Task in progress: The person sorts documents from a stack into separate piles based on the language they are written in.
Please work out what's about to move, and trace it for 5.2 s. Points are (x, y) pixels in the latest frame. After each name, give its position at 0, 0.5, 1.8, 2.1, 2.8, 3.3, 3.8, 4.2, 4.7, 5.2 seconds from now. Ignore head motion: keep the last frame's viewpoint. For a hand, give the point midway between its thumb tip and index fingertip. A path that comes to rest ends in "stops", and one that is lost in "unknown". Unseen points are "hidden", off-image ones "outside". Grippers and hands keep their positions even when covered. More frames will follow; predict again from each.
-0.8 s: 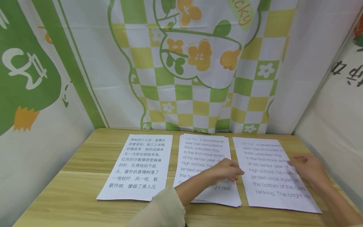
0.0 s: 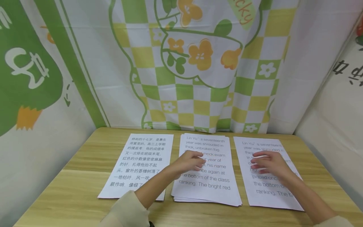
left hand: (199, 158) (187, 154) (183, 156) (183, 156) (178, 152) (177, 151) (174, 149) (175, 152) (177, 153) (181, 152)
right hand: (247, 157) (231, 159) (226, 157) (226, 157) (225, 159) (226, 160) (226, 161) (225, 161) (226, 160) (231, 159)

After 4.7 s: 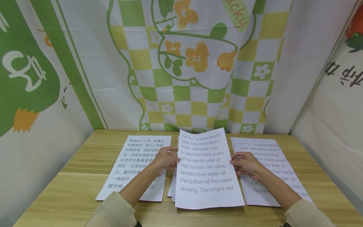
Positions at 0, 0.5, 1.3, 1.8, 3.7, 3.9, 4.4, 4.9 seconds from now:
white sheet with English text: (205, 166) (211, 166) (226, 166) (240, 165) (269, 167) stops
left hand: (175, 154) (179, 153) (193, 152) (204, 153) (236, 166) stops
right hand: (223, 160) (228, 159) (243, 159) (255, 159) unknown

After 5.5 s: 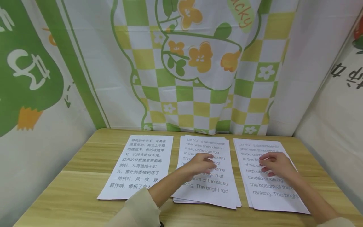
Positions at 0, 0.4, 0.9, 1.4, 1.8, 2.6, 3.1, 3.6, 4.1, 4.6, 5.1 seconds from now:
white sheet with English text: (205, 168) (205, 168) (205, 168) (205, 168) (205, 168) (205, 167) (204, 168) (208, 167) (209, 169) (212, 170) (227, 169)
left hand: (210, 161) (198, 158) (188, 156) (182, 155) (181, 155) (179, 154) (178, 153) (177, 152) (179, 156) (182, 157) (194, 154)
right hand: (253, 160) (235, 161) (228, 162) (228, 160) (227, 160) (227, 160) (227, 159) (227, 159) (226, 159) (229, 159) (241, 155)

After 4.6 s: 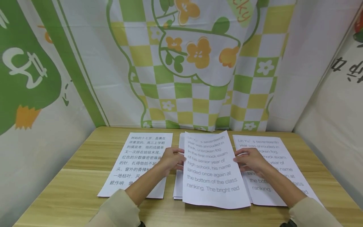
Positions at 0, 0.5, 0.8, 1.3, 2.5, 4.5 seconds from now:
white sheet with English text: (212, 166) (226, 165) (237, 165) (249, 164) (268, 167) (270, 168)
left hand: (181, 154) (194, 151) (202, 150) (214, 151) (234, 157) (236, 160)
right hand: (228, 156) (241, 152) (249, 151) (262, 152) (280, 153) unknown

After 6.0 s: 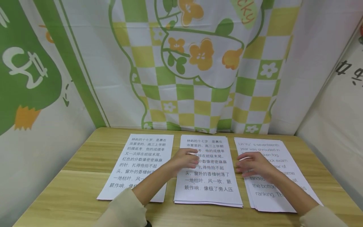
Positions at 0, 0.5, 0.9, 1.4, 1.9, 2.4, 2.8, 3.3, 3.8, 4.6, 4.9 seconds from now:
left hand: (193, 154) (182, 152) (180, 153) (181, 155) (182, 154) (177, 151) (177, 151) (175, 150) (178, 155) (175, 154) (171, 152)
right hand: (231, 160) (229, 160) (228, 160) (229, 160) (228, 159) (228, 159) (228, 159) (228, 160) (228, 160) (225, 158) (221, 156)

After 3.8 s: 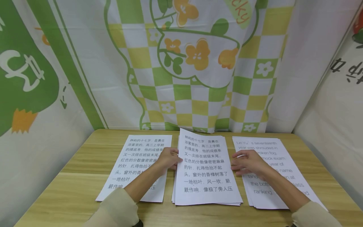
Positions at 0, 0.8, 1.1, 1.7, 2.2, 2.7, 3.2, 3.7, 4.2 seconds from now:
white sheet with Chinese text: (206, 166) (202, 162) (199, 162) (185, 161) (170, 160) (159, 162) (148, 163) (139, 165) (139, 166)
left hand: (176, 155) (174, 154) (169, 153) (155, 149) (142, 148) (131, 149) (119, 151) (113, 152) (111, 152)
right hand: (226, 159) (223, 157) (219, 155) (206, 152) (192, 152) (181, 155) (170, 159) (162, 162) (162, 161)

